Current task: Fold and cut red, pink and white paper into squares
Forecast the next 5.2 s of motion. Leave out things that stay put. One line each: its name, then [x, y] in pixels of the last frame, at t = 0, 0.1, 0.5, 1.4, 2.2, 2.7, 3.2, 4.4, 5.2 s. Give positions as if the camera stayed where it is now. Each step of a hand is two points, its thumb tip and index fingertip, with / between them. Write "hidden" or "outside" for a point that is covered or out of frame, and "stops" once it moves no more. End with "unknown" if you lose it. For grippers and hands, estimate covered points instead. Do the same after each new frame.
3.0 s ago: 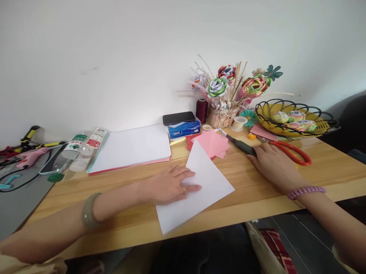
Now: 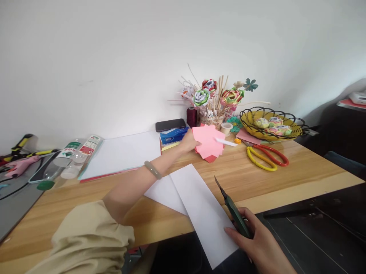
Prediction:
folded white paper sheet: [194, 202] [196, 202] [213, 202] [175, 179] [174, 174] [174, 174] [174, 174] [166, 169] [172, 157]
dark green utility knife: [236, 215] [236, 214] [255, 212] [244, 210] hidden hidden [254, 211] [176, 175] [176, 175]
stack of pink and red paper squares: [208, 142] [214, 148] [218, 155] stops
left hand: [202, 143]/[206, 134] [203, 142]/[201, 128] [192, 177]/[194, 164] [175, 171]/[182, 169] [180, 221]/[194, 194] unknown
right hand: [227, 223]/[229, 219] [227, 223]/[229, 218] [239, 217]/[243, 218] [242, 221]/[240, 199] unknown

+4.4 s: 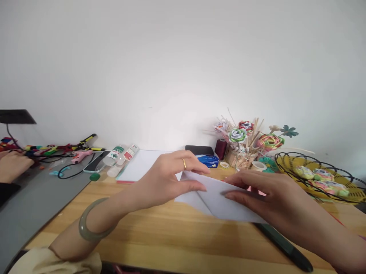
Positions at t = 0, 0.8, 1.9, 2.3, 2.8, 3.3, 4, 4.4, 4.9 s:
folded white paper sheet: [217, 198] [219, 188] [189, 214] [191, 211] [193, 212] [196, 204] stops
left hand: [209, 184]/[213, 176] [196, 194]/[195, 200] [160, 229]/[166, 192] [167, 223]/[169, 219] [166, 222]/[158, 222] [167, 222]/[157, 221] [166, 217]/[157, 220] stops
right hand: [227, 189]/[225, 192] [250, 206]/[240, 207] [198, 231]/[192, 216] [194, 224]/[197, 221] [194, 227]/[197, 223] [191, 238]/[174, 231] [193, 235]/[172, 230] [192, 234]/[174, 228] [187, 240]/[173, 231]

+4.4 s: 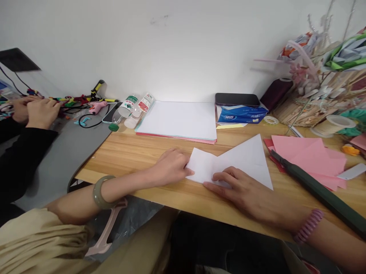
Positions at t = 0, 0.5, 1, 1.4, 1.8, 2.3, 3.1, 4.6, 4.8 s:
folded white paper sheet: [233, 164] [234, 162] [234, 162] [233, 161] [231, 160] [231, 160] [231, 161] [244, 179] [245, 178]
dark green utility knife: [312, 185] [312, 185] [312, 185] [312, 185] [312, 185] [312, 185] [312, 185] [321, 185] [325, 186]
left hand: [192, 171]/[182, 173] [193, 172]/[182, 173] [193, 173]/[182, 171] [192, 173]/[181, 170] [192, 172]/[180, 170] [192, 172]/[180, 168] [190, 178]/[194, 166] [222, 173]/[228, 187] [223, 185]/[234, 189]
right hand: [224, 192]/[203, 183] [218, 196]/[201, 185] [213, 200]/[197, 184] [208, 201]/[193, 181] [207, 206]/[191, 179] [206, 202]/[191, 178] [206, 201]/[192, 178] [308, 196]/[312, 174] [311, 197]/[315, 186]

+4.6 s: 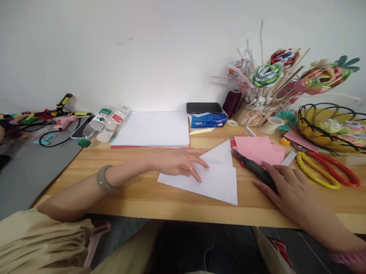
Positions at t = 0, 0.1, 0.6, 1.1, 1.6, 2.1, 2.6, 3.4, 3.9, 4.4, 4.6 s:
folded white paper sheet: [210, 177] [213, 176] [213, 173] [218, 160] [218, 161] [218, 162] [222, 177] [219, 168] stops
dark green utility knife: [259, 172] [262, 172] [321, 203] [303, 221] [287, 238] [289, 241] [292, 245] [296, 253] [285, 243] [280, 235] [277, 233]
left hand: [193, 174]/[199, 186] [195, 185]/[206, 187] [229, 191]/[226, 167] [232, 170]/[229, 153] [231, 169]/[229, 153] [232, 170]/[227, 153] [236, 189]/[231, 165] [230, 181]/[229, 160] stops
right hand: [258, 182]/[261, 164] [261, 182]/[264, 173] [307, 217]/[306, 183] unknown

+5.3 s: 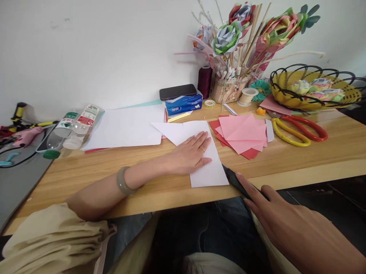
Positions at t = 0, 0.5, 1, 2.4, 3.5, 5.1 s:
folded white paper sheet: [199, 150] [200, 150] [201, 151] [202, 153] [194, 166] [195, 164]
dark green utility knife: [240, 186] [238, 179] [235, 171] [227, 150] hidden hidden
left hand: [211, 160]/[209, 139] [212, 160]/[210, 139] [212, 161]/[210, 140] [214, 162]/[211, 142] [203, 157]/[200, 138] [197, 147]/[201, 138]
right hand: [255, 198]/[239, 174] [260, 193]/[235, 167] [257, 185]/[231, 162] [243, 164]/[223, 140] unknown

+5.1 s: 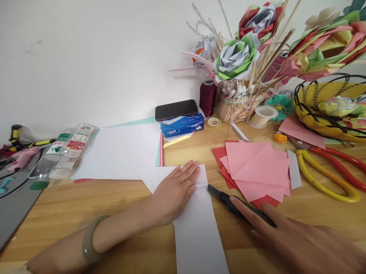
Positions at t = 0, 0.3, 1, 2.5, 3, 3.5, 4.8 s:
dark green utility knife: hidden hidden [234, 199] [226, 188] [225, 187] [239, 165] [207, 165]
left hand: [195, 186]/[200, 169] [195, 185]/[200, 169] [196, 188]/[201, 169] [198, 191]/[200, 169] [200, 192]/[200, 169] [197, 188]/[201, 170] [169, 184]/[176, 164]

